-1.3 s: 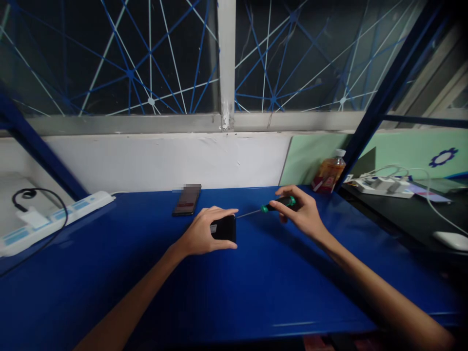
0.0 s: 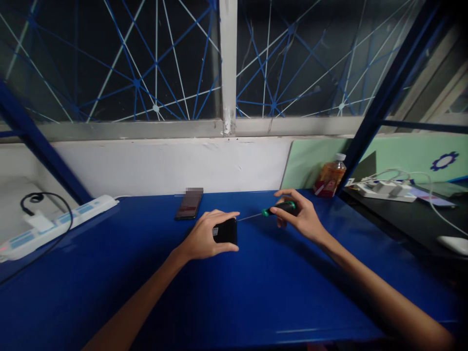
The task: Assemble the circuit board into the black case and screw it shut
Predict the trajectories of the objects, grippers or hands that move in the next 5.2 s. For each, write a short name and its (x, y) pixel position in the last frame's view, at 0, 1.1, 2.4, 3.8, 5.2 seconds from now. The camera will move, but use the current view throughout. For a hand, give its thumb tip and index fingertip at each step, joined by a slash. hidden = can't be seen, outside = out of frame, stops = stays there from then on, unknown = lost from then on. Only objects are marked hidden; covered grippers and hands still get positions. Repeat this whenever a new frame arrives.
black case: (221, 232) (218, 235) (211, 238) stops
green and black screwdriver: (269, 212) (267, 218) (265, 224) (264, 225) (279, 212)
left hand: (238, 249)/(241, 214) (240, 252)/(243, 218) (238, 255)/(242, 223) (237, 254)/(242, 222) (239, 236)/(241, 222)
right hand: (273, 210)/(276, 197) (270, 211)/(273, 216) (268, 228)/(270, 227) (264, 227)/(269, 229) (276, 209)/(288, 220)

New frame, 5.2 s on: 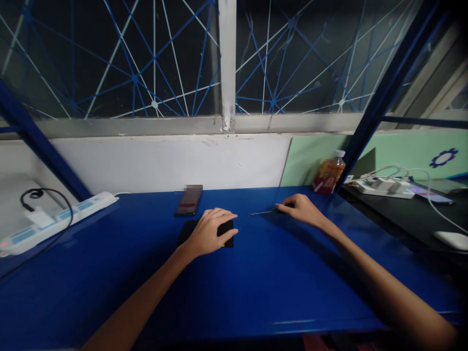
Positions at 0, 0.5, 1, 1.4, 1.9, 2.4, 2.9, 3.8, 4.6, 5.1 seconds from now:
black case: (209, 233) (208, 233) (208, 233) (208, 233) (208, 233) (212, 233) (219, 226) stops
green and black screwdriver: (278, 209) (267, 221) (268, 217) (268, 216) (267, 216) (267, 225) (268, 222) (266, 217) stops
left hand: (237, 232)/(240, 218) (237, 231)/(240, 230) (238, 224)/(236, 223) (238, 222)/(238, 222) (242, 234)/(240, 213) (235, 248)/(240, 219) (235, 238)/(238, 213) (234, 232)/(236, 210) stops
right hand: (275, 205)/(286, 216) (266, 214)/(276, 226) (268, 210)/(278, 223) (269, 209)/(277, 223) (268, 211)/(271, 222) (267, 217)/(274, 227) (269, 216)/(276, 226) (271, 219)/(269, 219) (272, 224)/(273, 210) (271, 219)/(270, 208)

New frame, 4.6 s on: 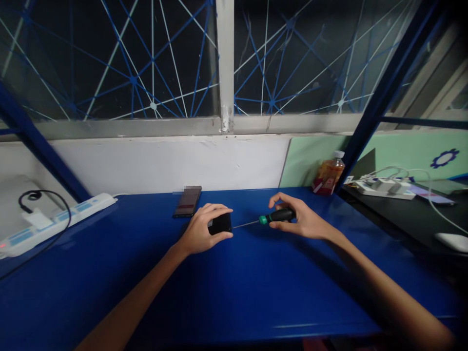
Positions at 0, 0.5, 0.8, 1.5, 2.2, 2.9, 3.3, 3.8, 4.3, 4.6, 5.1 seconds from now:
left hand: (232, 234)/(234, 212) (233, 234)/(234, 212) (231, 232)/(233, 210) (234, 235)/(236, 212) (234, 235)/(236, 212) (234, 234)/(236, 212) (234, 235)/(236, 213) (234, 234)/(236, 212) (235, 234)/(233, 204) stops
right hand: (271, 225)/(271, 211) (270, 221)/(269, 210) (270, 221)/(274, 208) (271, 213)/(271, 206) (272, 221)/(271, 199) (271, 214)/(275, 203) (271, 216)/(274, 200) (271, 214)/(274, 201) (270, 214)/(271, 200) (271, 218)/(272, 196) (270, 219)/(272, 201)

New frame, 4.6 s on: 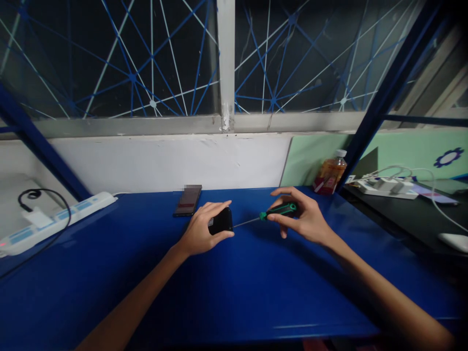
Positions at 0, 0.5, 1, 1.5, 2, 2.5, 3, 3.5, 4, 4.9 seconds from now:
black case: (216, 222) (216, 222) (216, 221) (217, 223) (221, 226) (221, 227) (212, 235) stops
green and black screwdriver: (265, 215) (266, 215) (265, 214) (266, 217) (270, 207) (269, 208) (266, 223) (264, 226) stops
left hand: (235, 233)/(233, 201) (234, 232)/(234, 202) (235, 232)/(234, 202) (235, 233)/(235, 202) (238, 238)/(240, 204) (239, 242)/(241, 207) (238, 252)/(243, 217) stops
right hand: (272, 218)/(273, 196) (271, 219)/(273, 200) (268, 219)/(270, 200) (268, 216)/(275, 211) (271, 206)/(278, 205) (275, 200)/(275, 208) (268, 220)/(275, 231) (263, 233)/(267, 229) (261, 231)/(268, 231) (259, 236)/(264, 229)

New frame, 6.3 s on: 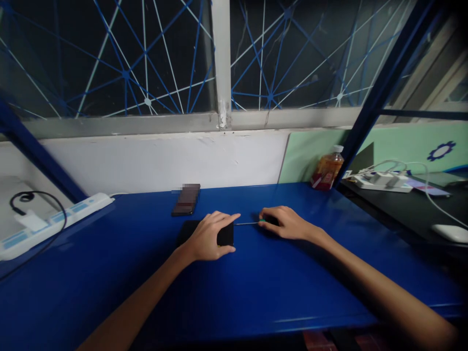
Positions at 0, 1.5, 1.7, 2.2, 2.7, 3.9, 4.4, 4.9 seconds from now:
black case: (208, 234) (208, 233) (208, 233) (208, 233) (209, 234) (211, 234) (214, 227) (216, 221)
green and black screwdriver: (263, 223) (264, 224) (263, 222) (264, 224) (266, 220) (275, 215) (271, 222) (268, 223)
left hand: (236, 249)/(242, 215) (235, 248)/(242, 215) (235, 248)/(242, 215) (235, 248)/(243, 217) (236, 249)/(243, 223) (234, 248)/(238, 220) (236, 238)/(236, 216) (233, 230)/(234, 208)
right hand: (261, 224)/(261, 222) (259, 232)/(262, 223) (258, 225)/(264, 226) (259, 225)/(262, 227) (263, 226)/(268, 221) (271, 221)/(278, 219) (267, 225)/(273, 227) (264, 228)/(271, 230)

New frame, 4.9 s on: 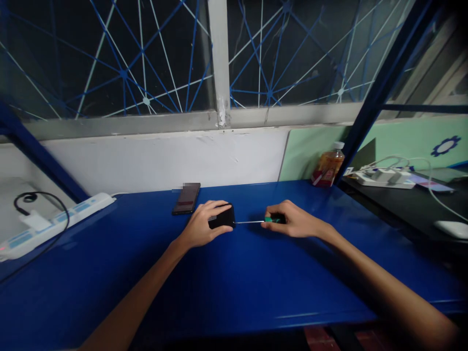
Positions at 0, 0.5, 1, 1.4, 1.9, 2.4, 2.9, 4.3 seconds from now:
black case: (216, 219) (216, 220) (214, 224) (212, 226) stops
left hand: (232, 228)/(234, 207) (233, 229)/(235, 207) (233, 234)/(235, 212) (233, 234)/(234, 213) (232, 236)/(235, 217) stops
right hand: (264, 225)/(270, 227) (264, 227)/(270, 227) (262, 226)/(267, 231) (262, 236)/(268, 230) (261, 229)/(270, 233) (261, 227)/(264, 230) (260, 233)/(263, 231) (261, 234)/(266, 230)

